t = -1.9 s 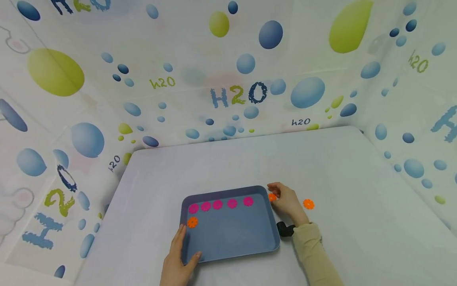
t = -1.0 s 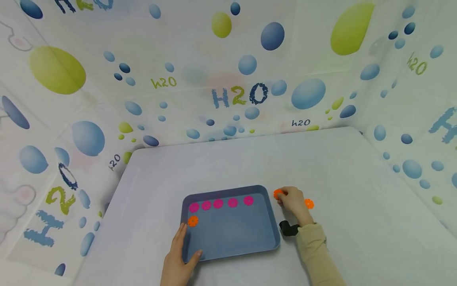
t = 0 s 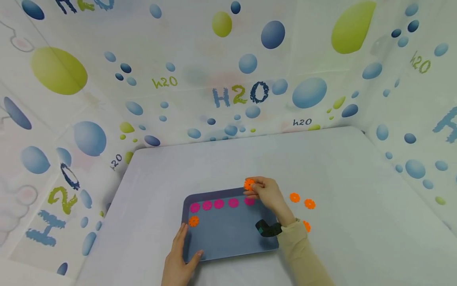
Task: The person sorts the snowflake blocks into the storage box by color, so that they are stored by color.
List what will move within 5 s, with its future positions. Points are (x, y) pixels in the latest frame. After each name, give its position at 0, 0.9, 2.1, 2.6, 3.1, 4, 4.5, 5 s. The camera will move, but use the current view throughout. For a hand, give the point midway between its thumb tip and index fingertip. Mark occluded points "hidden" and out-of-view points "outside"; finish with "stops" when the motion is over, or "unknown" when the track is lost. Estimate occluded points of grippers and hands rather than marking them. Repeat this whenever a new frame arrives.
orange snowflake block: (249, 184) (208, 211) (207, 218) stops
right hand: (244, 182) (204, 210) (206, 217) (221, 202) (261, 185) (288, 191) (288, 193) (289, 197)

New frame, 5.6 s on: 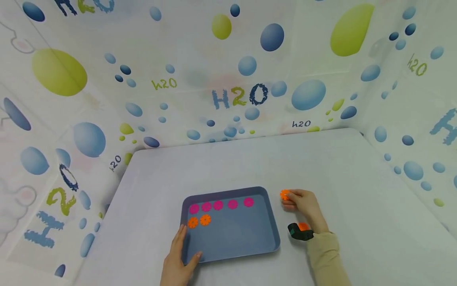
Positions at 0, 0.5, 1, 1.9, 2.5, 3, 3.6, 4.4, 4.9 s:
orange snowflake block: (285, 195) (256, 189) (220, 206) (219, 218) stops
right hand: (282, 193) (252, 188) (217, 207) (215, 217) (224, 206) (270, 185) (297, 195) (303, 206) (304, 212)

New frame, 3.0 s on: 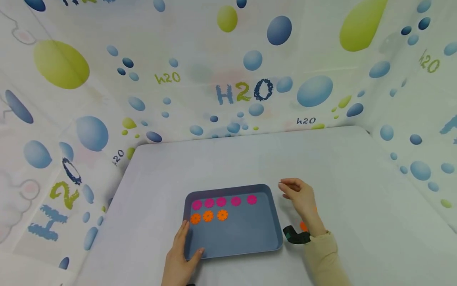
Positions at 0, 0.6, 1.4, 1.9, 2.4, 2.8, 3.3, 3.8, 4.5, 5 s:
orange snowflake block: (311, 209) (311, 209) (311, 209) (313, 210) (305, 200) (283, 188) (250, 194) (239, 205) (236, 213) (236, 214)
right hand: (274, 183) (301, 194) (306, 205) (307, 210) (300, 200) (279, 186) (245, 194) (234, 208) (232, 216) (234, 216)

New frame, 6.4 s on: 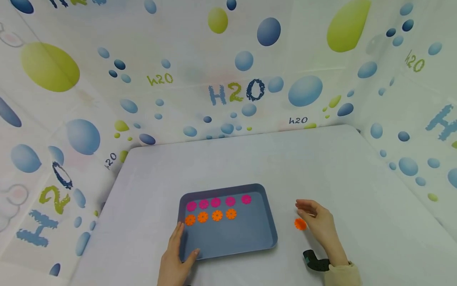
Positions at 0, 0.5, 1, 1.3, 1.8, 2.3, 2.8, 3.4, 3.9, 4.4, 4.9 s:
orange snowflake block: (300, 224) (300, 224) (301, 223) (302, 223) (302, 224) (286, 203) (263, 199) (248, 200) (248, 210) stops
right hand: (291, 205) (291, 215) (292, 220) (293, 222) (293, 219) (281, 198) (259, 197) (244, 200) (241, 213) (244, 213) (247, 213)

